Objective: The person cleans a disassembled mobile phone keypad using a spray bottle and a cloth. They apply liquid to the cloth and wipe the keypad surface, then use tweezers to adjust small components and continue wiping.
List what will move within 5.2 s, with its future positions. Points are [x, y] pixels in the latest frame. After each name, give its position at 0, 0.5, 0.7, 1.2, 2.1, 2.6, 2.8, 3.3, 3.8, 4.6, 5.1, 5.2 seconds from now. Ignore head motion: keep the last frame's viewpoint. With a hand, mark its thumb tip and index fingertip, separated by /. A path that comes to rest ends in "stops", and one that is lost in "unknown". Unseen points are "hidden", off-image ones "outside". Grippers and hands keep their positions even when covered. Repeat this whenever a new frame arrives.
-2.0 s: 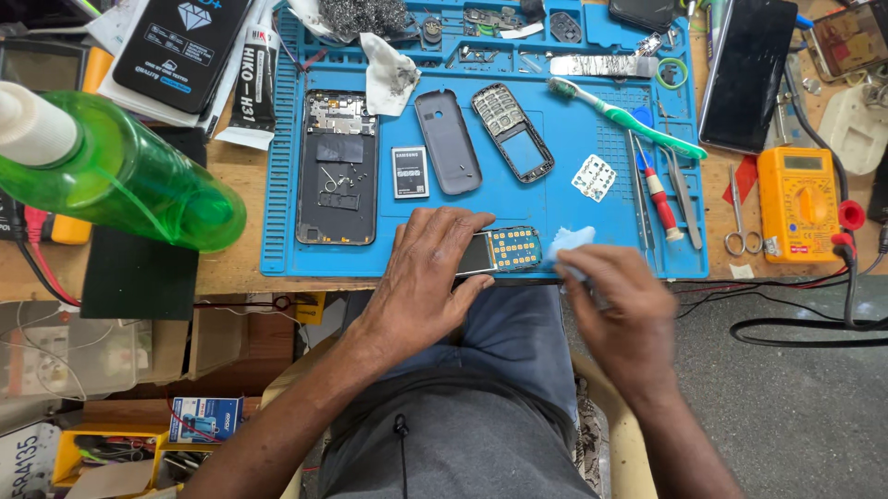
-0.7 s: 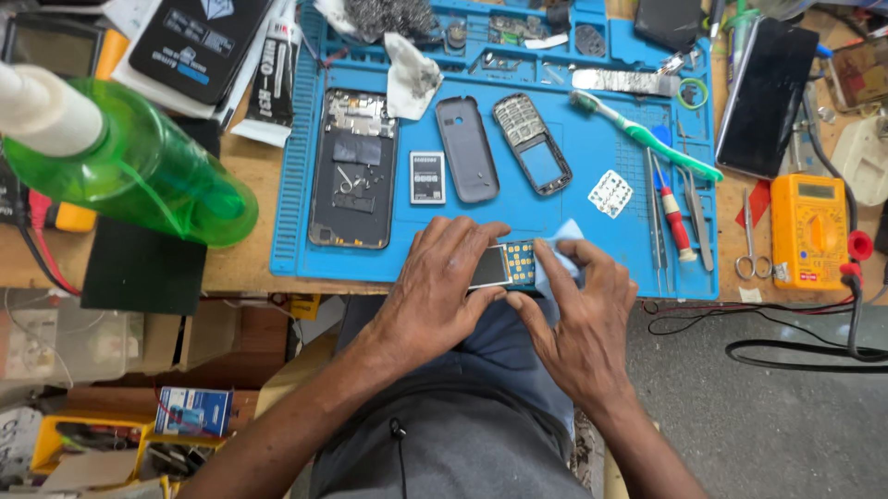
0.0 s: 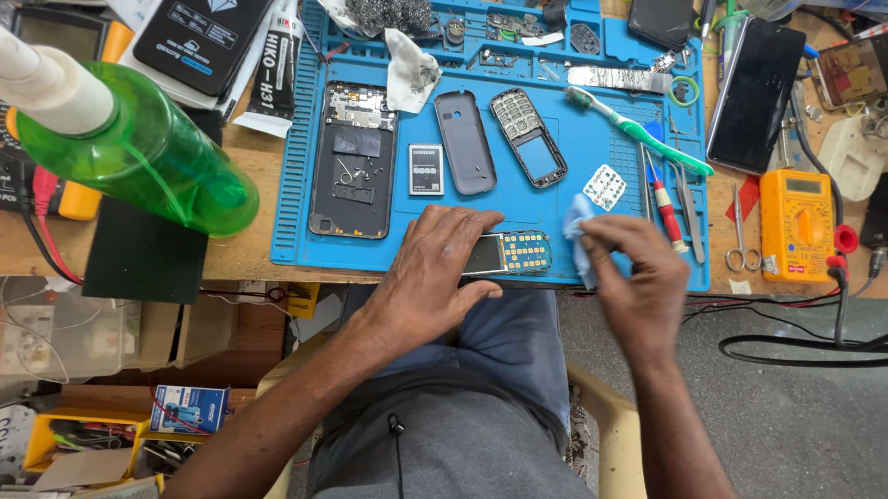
light blue cleaning cloth: [579, 231] [541, 223] [539, 219] [518, 219] [578, 204] [563, 247] [563, 240] [555, 241] [568, 267] [510, 329] [494, 336] [493, 320]
left hand: [497, 290]/[499, 213] [488, 285]/[494, 216] [488, 284]/[494, 217] [488, 283]/[492, 215] [483, 285]/[488, 215] [483, 279]/[486, 215] [485, 281]/[487, 215] [484, 278]/[485, 210] [482, 277]/[483, 207] [508, 272]/[497, 280] [432, 262]/[417, 296] [430, 262]/[426, 293]
right hand: [581, 241]/[583, 222] [534, 236]/[525, 196] [535, 234]/[520, 194] [528, 232]/[510, 195] [592, 221]/[597, 180] [572, 270]/[583, 233] [537, 276]/[534, 253] [530, 274]/[533, 259] [586, 262]/[613, 226] [526, 327]/[519, 313] [578, 292]/[547, 300] [553, 258]/[510, 263]

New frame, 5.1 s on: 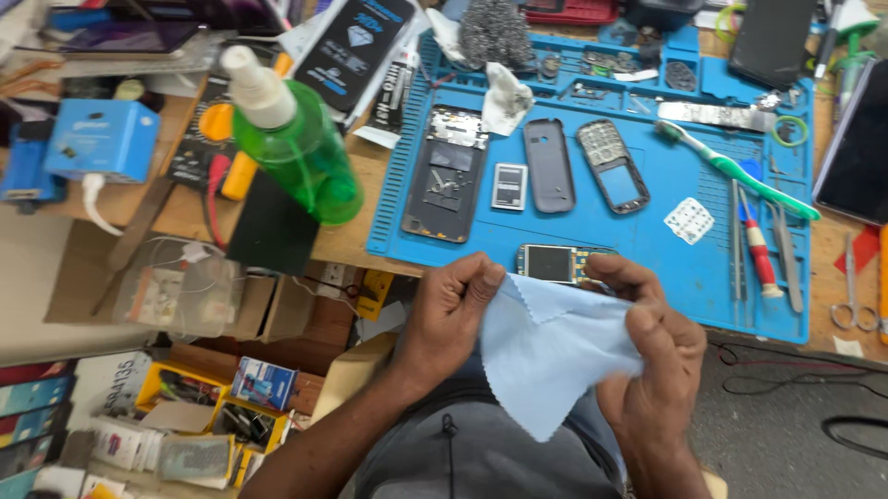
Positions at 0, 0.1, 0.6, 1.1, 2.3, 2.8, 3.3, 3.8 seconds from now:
light blue cleaning cloth: [552, 347] [550, 333] [310, 113] [293, 90] [649, 313] [607, 299] [606, 287] [617, 301]
phone circuit board with screen and keypad: [566, 265] [566, 265] [566, 265] [566, 265] [566, 265] [568, 279] stops
green spray bottle: [294, 146] [294, 146] [301, 154] [312, 143] [320, 163] stops
left hand: [502, 273]/[484, 305] [500, 273]/[493, 302] [333, 186]/[194, 79] [336, 143]/[239, 71] [547, 317]/[549, 241] [539, 306]/[542, 237] stops
right hand: [636, 313]/[605, 319] [613, 280]/[573, 281] [331, 126]/[318, 91] [322, 113]/[285, 72] [651, 335]/[641, 306] [619, 324]/[589, 298] [627, 313]/[591, 282] [626, 318]/[594, 290]

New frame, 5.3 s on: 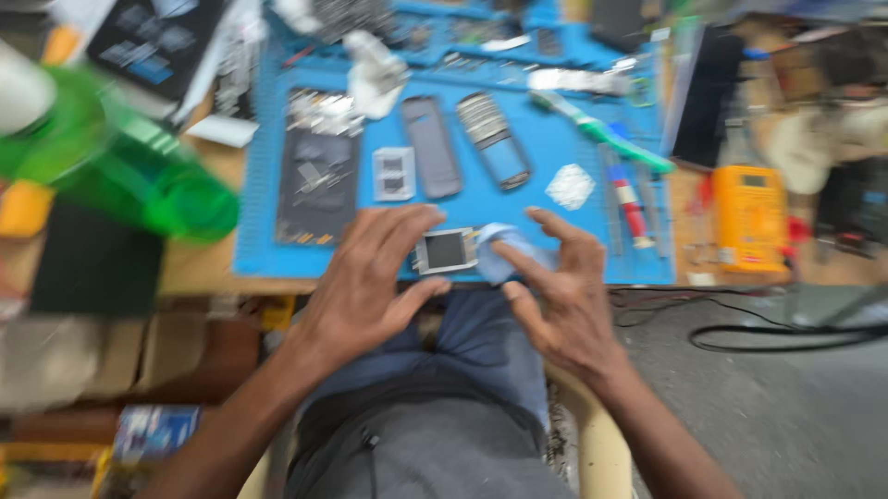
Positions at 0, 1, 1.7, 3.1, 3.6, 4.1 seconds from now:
light blue cleaning cloth: [508, 254] [510, 260] [495, 246] [478, 251] [442, 285] hidden
phone circuit board with screen and keypad: [461, 249] [450, 253] [441, 253] [681, 339] stops
long straight metal tweezers: [610, 211] [601, 219] [580, 222] [637, 314] [676, 399] [584, 324]
left hand: [447, 286]/[443, 218] [453, 296]/[443, 219] [452, 282]/[446, 214] [424, 207]/[422, 202] [424, 263]/[434, 246] [448, 264]/[455, 254]
right hand: [511, 288]/[500, 243] [606, 249]/[624, 196] [537, 233]/[561, 216] [582, 307]/[611, 292] [618, 358]/[618, 329] [526, 347]/[524, 330]

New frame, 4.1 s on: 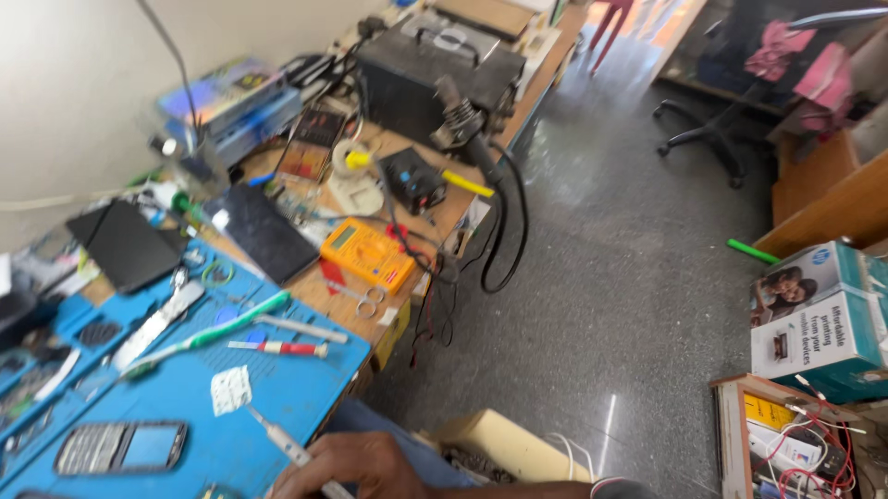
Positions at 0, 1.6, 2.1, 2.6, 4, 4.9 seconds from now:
light blue cleaning cloth: hidden hidden hidden hidden [311, 428] [295, 408]
phone circuit board with screen and keypad: [222, 471] [222, 471] [222, 471] [222, 471] outside outside
long straight metal tweezers: [298, 455] [306, 295] [321, 297] stops
left hand: [280, 484]/[271, 473] [312, 414]/[293, 396] unknown
right hand: outside/[301, 494] [315, 318]/[322, 297] [309, 437]/[289, 426] [330, 471]/[303, 469] [294, 426]/[275, 424] [338, 300]/[323, 285]

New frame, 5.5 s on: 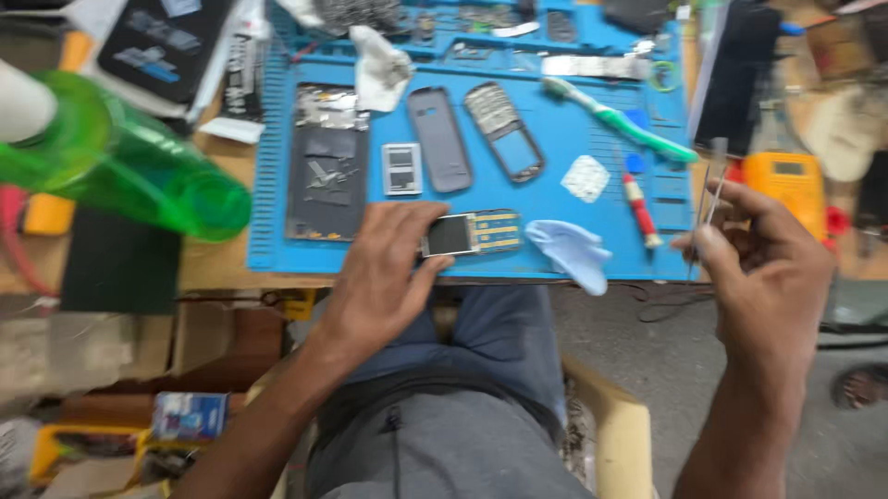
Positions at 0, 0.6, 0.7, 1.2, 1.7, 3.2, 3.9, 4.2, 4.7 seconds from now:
curved-tip metal tweezers: [708, 222] [576, 285] [603, 269] [555, 261] [538, 260] [539, 266] [560, 279] [566, 330] [539, 294]
left hand: [441, 261]/[440, 209] [444, 265]/[444, 210] [442, 265]/[442, 211] [443, 266]/[443, 211] [444, 267]/[442, 211] [448, 269]/[444, 214] [460, 286]/[456, 238] [480, 321]/[463, 319] [436, 273]/[431, 218]
right hand: [696, 239]/[715, 190] [562, 281]/[567, 254] [568, 265]/[559, 255] [518, 262]/[518, 251] [508, 262]/[508, 254] [506, 270]/[508, 261] [529, 281]/[534, 272] [530, 329]/[539, 319] [507, 282]/[514, 277]

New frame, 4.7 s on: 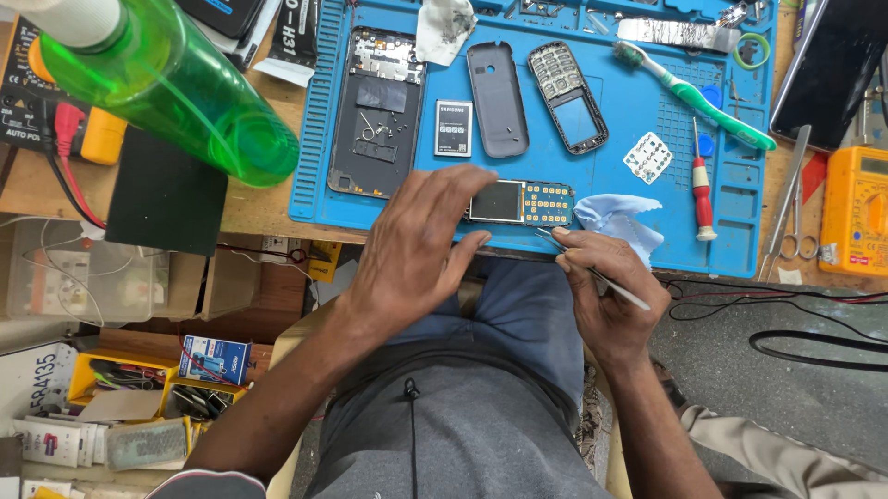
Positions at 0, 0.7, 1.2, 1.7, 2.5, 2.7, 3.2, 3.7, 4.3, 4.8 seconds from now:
phone circuit board with screen and keypad: [520, 202] [523, 204] [522, 204] [522, 207] [522, 207] [522, 207] [524, 210] [529, 208] [554, 214] [554, 214]
curved-tip metal tweezers: [597, 273] [608, 251] [599, 264] [615, 263] [640, 238] [623, 218] [612, 211] [646, 208] [783, 218] outside
left hand: [483, 238]/[487, 177] [485, 234]/[496, 161] [493, 239]/[502, 176] [504, 254]/[511, 212] [432, 322]/[437, 292] [440, 297]/[438, 230] [474, 239]/[477, 142] [469, 236]/[478, 139] [453, 194]/[439, 196] [470, 208]/[457, 170]
right hand: [557, 256]/[567, 252] [572, 246]/[585, 233] [562, 253]/[574, 247] [577, 251]/[591, 246] [592, 232]/[609, 217] [574, 215]/[584, 204] [569, 208]/[576, 201] [585, 201]/[600, 186] [849, 191]/outside outside

